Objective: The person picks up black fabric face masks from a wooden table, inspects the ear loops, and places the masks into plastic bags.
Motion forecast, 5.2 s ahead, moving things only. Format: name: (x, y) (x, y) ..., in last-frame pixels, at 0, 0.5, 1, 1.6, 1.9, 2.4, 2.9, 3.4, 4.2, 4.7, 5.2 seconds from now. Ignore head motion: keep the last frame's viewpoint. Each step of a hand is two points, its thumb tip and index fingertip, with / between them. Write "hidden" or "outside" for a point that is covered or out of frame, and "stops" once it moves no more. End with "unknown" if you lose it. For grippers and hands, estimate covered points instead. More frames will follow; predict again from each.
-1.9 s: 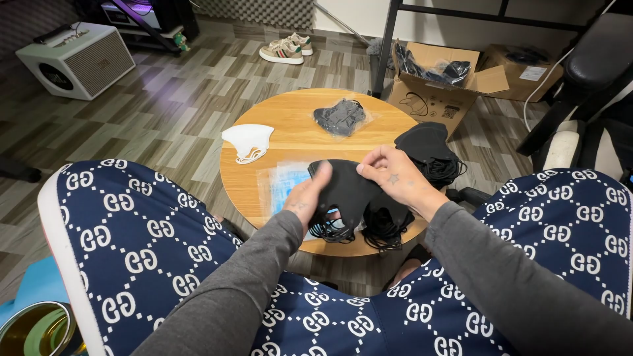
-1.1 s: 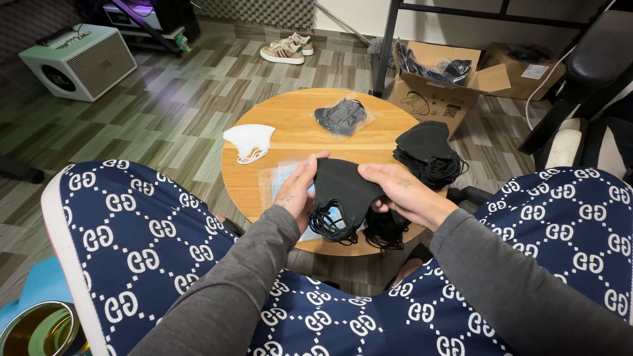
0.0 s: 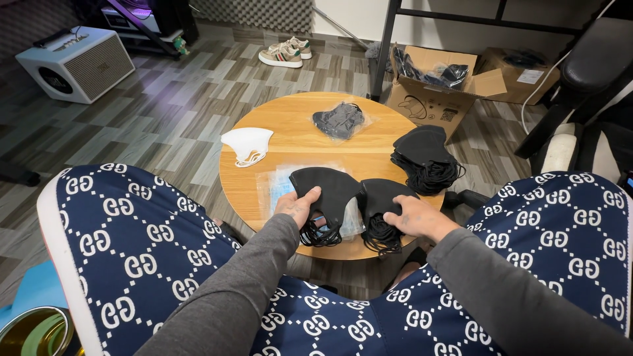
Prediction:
stack of black face masks: (326, 196) (326, 196) (326, 196) (315, 186) (310, 180) (328, 197) (338, 196) (345, 194) (344, 200) (325, 195) (324, 196)
black face mask: (384, 199) (384, 199) (390, 200) (365, 207) (346, 196) (348, 192) (344, 194) hidden hidden hidden hidden
left hand: (321, 188)/(318, 194) (321, 188)/(319, 195) (318, 189)/(317, 195) (326, 188)/(324, 197) (329, 184)/(328, 190) (346, 182)/(346, 195) (340, 179)/(340, 191) (310, 160)/(319, 155) (348, 186)/(345, 196) (324, 185)/(319, 194) (324, 187)/(321, 194)
right hand: (387, 214)/(397, 200) (398, 215)/(410, 191) (409, 196)/(413, 191) (383, 188)/(372, 192) (368, 184)/(369, 180) (367, 179)/(370, 177) (361, 180)/(365, 173) (363, 172)/(353, 179) (355, 173)/(349, 175) (388, 204)/(396, 190) (395, 214)/(403, 196)

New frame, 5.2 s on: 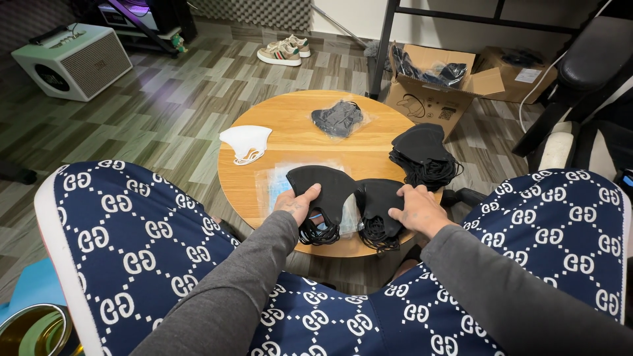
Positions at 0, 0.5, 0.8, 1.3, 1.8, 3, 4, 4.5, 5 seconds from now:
stack of black face masks: (322, 194) (323, 194) (322, 194) (312, 181) (325, 195) (341, 199) (325, 196) stops
black face mask: (381, 200) (383, 201) (393, 193) (346, 206) (341, 195) hidden hidden hidden hidden
left hand: (322, 185)/(319, 192) (322, 185)/(319, 192) (327, 184)/(322, 192) (326, 184)/(322, 190) (343, 188)/(340, 194) (312, 160)/(322, 160) (325, 183)/(321, 189) (331, 187)/(325, 191) (330, 185)/(322, 190)
right hand: (393, 212)/(401, 194) (395, 206)/(408, 192) (414, 172)/(411, 170) (358, 184)/(354, 183) (350, 178)/(353, 174) (356, 174)/(345, 183) (390, 211)/(400, 194) (395, 220)/(403, 197) (401, 204)/(407, 195)

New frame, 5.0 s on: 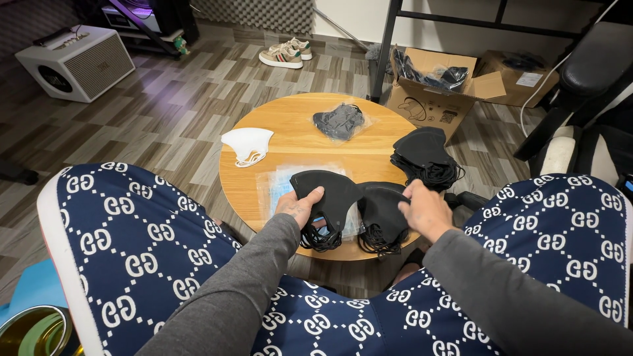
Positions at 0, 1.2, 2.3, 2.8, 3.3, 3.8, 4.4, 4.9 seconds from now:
stack of black face masks: (327, 199) (329, 201) (347, 199) (349, 198) (327, 198) stops
black face mask: (384, 205) (343, 200) hidden hidden hidden hidden hidden hidden
black face mask: hidden hidden hidden hidden (383, 203) (383, 203) (384, 203) (395, 194)
left hand: (332, 187)/(324, 192) (346, 185)/(340, 195) (317, 166)/(324, 162) (346, 179)/(345, 190) (324, 191)/(318, 195) (327, 190)/(323, 194) stops
right hand: (402, 207)/(408, 197) (361, 186)/(363, 183) (362, 175)/(354, 184) (362, 173)/(354, 174) (397, 194)/(403, 185) (402, 211)/(407, 195) (407, 204)/(414, 196) (415, 186)/(414, 179)

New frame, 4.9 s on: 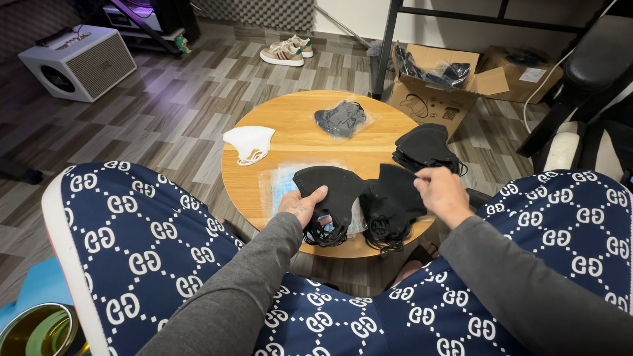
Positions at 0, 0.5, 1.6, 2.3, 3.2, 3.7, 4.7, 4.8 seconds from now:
stack of black face masks: (330, 195) (322, 188) (341, 199) (348, 203) (345, 198) (328, 196) stops
black face mask: (398, 192) (377, 208) (350, 197) hidden hidden hidden hidden hidden
left hand: (328, 188)/(325, 193) (332, 187)/(327, 192) (345, 175)/(344, 188) (324, 171)/(326, 166) (352, 182)/(345, 194) (334, 184)/(322, 192) (330, 189)/(321, 196) (337, 187)/(328, 195)
right hand: (417, 183)/(416, 176) (390, 181)/(377, 187) (362, 179)/(370, 165) (361, 178)/(353, 187) (359, 171)/(351, 177) (399, 196)/(402, 190) (401, 213)/(416, 191) (405, 208)/(417, 193)

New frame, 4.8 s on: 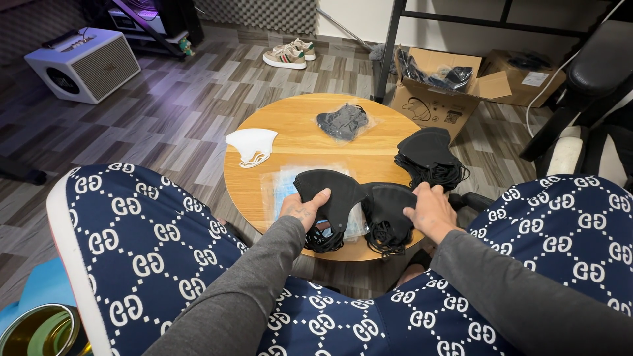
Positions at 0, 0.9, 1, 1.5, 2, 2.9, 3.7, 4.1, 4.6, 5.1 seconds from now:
stack of black face masks: (330, 200) (329, 198) (328, 197) (318, 186) (340, 198) (346, 199) (323, 195) stops
black face mask: (387, 204) (406, 185) (404, 187) (345, 203) (348, 195) hidden hidden hidden hidden hidden
left hand: (338, 189)/(329, 197) (335, 188)/(327, 195) (336, 187)/(328, 193) (330, 190)/(327, 196) (339, 165)/(331, 187) (318, 166)/(323, 162) (322, 185)/(315, 193) (335, 185)/(326, 195) (328, 186)/(323, 193) (327, 186)/(318, 188)
right hand: (406, 210)/(417, 196) (429, 168)/(430, 164) (428, 168)/(428, 164) (364, 186)/(364, 180) (364, 181)/(367, 177) (361, 177)/(357, 189) (385, 185)/(389, 185) (397, 212)/(409, 190) (406, 204)/(414, 196) (394, 186)/(386, 193)

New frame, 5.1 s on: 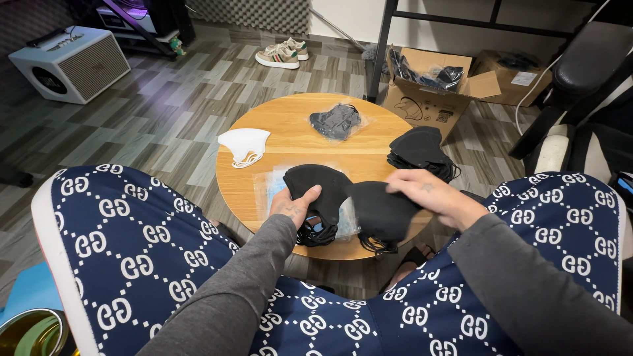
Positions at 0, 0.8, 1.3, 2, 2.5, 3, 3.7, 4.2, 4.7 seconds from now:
stack of black face masks: (319, 194) (336, 198) (339, 203) (344, 205) (342, 201) (319, 196) stops
black face mask: (381, 208) (343, 195) (343, 200) hidden hidden hidden hidden hidden hidden
left hand: (322, 186)/(313, 188) (340, 165)/(327, 188) (339, 186)/(335, 192) (321, 168)/(328, 167) (348, 191)/(341, 201) (328, 188)/(314, 195) (320, 189)/(309, 194) (330, 190)/(319, 195) (318, 191)/(312, 197)
right hand: (389, 186)/(381, 193) (356, 181)/(359, 176) (352, 179)/(352, 179) (358, 180)/(352, 194) (349, 172)/(343, 176) (386, 199)/(390, 188) (384, 212)/(396, 183) (379, 209)/(391, 191) (391, 211)/(400, 196)

